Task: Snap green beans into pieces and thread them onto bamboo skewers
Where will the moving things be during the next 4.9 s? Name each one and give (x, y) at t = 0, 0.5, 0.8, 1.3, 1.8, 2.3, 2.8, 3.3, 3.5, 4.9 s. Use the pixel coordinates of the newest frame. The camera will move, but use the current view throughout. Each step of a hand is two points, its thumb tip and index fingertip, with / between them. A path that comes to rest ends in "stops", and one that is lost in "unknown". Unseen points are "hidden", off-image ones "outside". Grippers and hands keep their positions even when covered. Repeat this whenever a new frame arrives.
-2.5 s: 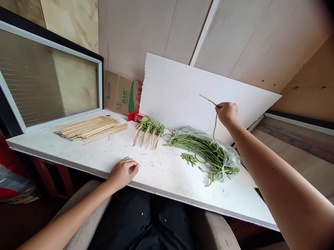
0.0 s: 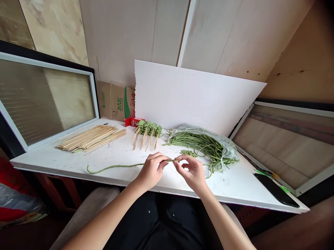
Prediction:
long green bean: (133, 165) (129, 168) (128, 167) (127, 168) (125, 167) (124, 167) (126, 166) (131, 168) (135, 171) (134, 174)
green bean tip: hidden hidden hidden (170, 167) (193, 153) (191, 148) hidden hidden hidden hidden
left hand: (169, 161)/(173, 162) (170, 163)/(172, 167) (165, 163)/(171, 166) (166, 164)/(169, 167) (167, 161)/(167, 162) (166, 160)/(168, 158) (169, 164)/(165, 157) (168, 168)/(165, 166) (168, 168)/(166, 167) (169, 170)/(168, 173)
right hand: (175, 164)/(175, 162) (172, 165)/(172, 167) (172, 164)/(170, 168) (176, 162)/(174, 166) (192, 152)/(192, 151) (190, 149)/(188, 148) (169, 169)/(168, 166) (173, 164)/(170, 164) (172, 169)/(171, 167) (170, 169)/(171, 170)

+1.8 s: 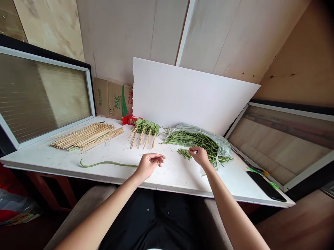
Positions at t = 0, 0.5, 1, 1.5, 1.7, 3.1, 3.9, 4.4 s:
long green bean: (123, 165) (122, 165) (124, 163) (129, 166) (133, 168) (132, 172) (137, 172) (132, 167)
left hand: (165, 158)/(165, 160) (164, 158)/(166, 156) (166, 162)/(163, 155) (166, 166)/(163, 164) (166, 166)/(164, 164) (167, 168)/(166, 171) (170, 175)/(166, 183) (166, 167)/(168, 167)
right hand: (189, 151)/(189, 150) (187, 148)/(185, 147) (167, 167)/(166, 164) (170, 162)/(168, 162) (170, 166)/(169, 164) (168, 167)/(169, 167) (174, 175)/(171, 174) (169, 167)/(168, 166)

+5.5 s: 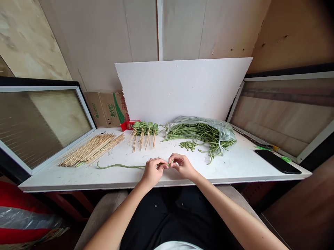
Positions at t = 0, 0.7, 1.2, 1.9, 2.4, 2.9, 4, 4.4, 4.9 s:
long green bean: (131, 167) (128, 165) (126, 166) (133, 169) (133, 167) (131, 165) (136, 169) (138, 168) (139, 168)
left hand: (167, 164)/(169, 166) (163, 161)/(166, 161) (161, 163)/(164, 157) (164, 164)/(167, 163) (168, 165)/(168, 168) (164, 162)/(167, 162) (165, 165)/(167, 165) (166, 165)/(169, 167) (165, 164)/(168, 165)
right hand: (168, 164)/(169, 164) (172, 160)/(173, 159) (174, 155)/(171, 156) (168, 164)/(168, 162) (168, 166)/(169, 166) (175, 154)/(175, 157) (168, 164)/(168, 163) stops

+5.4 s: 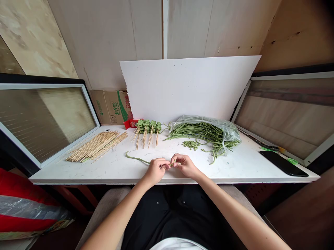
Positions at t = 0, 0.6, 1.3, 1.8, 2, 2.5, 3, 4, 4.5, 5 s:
left hand: (167, 165)/(172, 168) (167, 159)/(166, 167) (164, 161)/(170, 160) (169, 164)/(170, 160) (169, 163)/(170, 162) (168, 164)/(171, 168) (167, 160)/(168, 163) (168, 165)/(170, 160) (168, 164)/(171, 165) (169, 165)/(172, 170)
right hand: (171, 164)/(171, 164) (177, 154)/(178, 155) (183, 149)/(180, 155) (172, 160)/(171, 161) (171, 162)/(171, 161) (171, 163)/(171, 165) (183, 150)/(183, 151) (171, 162)/(169, 161) (171, 162)/(171, 163) (174, 164)/(174, 165)

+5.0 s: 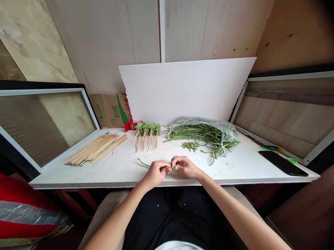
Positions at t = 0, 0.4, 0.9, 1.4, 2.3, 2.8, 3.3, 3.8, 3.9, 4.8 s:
short green bean piece: hidden hidden hidden hidden hidden hidden (175, 160) (177, 160) (178, 159) (182, 156)
left hand: (169, 167)/(171, 171) (167, 165)/(168, 166) (164, 162)/(168, 158) (168, 164)/(168, 158) (168, 168)/(171, 172) (171, 168)/(172, 172) (169, 164)/(169, 165) (167, 163)/(167, 163) (167, 163)/(168, 164) (163, 160)/(166, 157)
right hand: (173, 166)/(173, 167) (183, 151)/(182, 153) (184, 151)/(179, 150) (169, 163)/(167, 163) (170, 166)/(170, 169) (173, 166)/(173, 168) (172, 159)/(171, 161) (172, 161)/(170, 160) (174, 157)/(173, 158) (183, 154)/(181, 154)

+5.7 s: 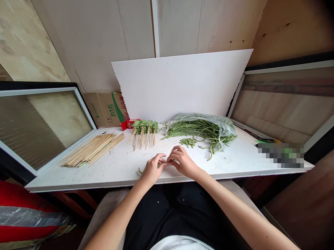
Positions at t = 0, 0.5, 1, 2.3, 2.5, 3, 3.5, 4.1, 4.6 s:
long green bean: (147, 169) (147, 165) (149, 162) (146, 164) (146, 163) (146, 164) (146, 164) (146, 165) (148, 167)
short green bean piece: hidden hidden hidden (196, 141) (196, 142) (197, 141) (199, 141) (183, 150) hidden
left hand: (166, 163)/(167, 158) (164, 164)/(169, 169) (164, 165)/(167, 171) (165, 164)/(167, 165) (165, 164)/(167, 165) (165, 164)/(167, 165) (165, 164)/(167, 165) (165, 164)/(167, 165) (164, 162)/(166, 154)
right hand: (169, 162)/(167, 162) (174, 162)/(168, 165) (173, 163)/(168, 166) (194, 140)/(195, 142) (195, 141)/(197, 143) (196, 140)/(197, 141) (199, 141)/(198, 140) (182, 150)/(183, 151) (169, 164)/(167, 158)

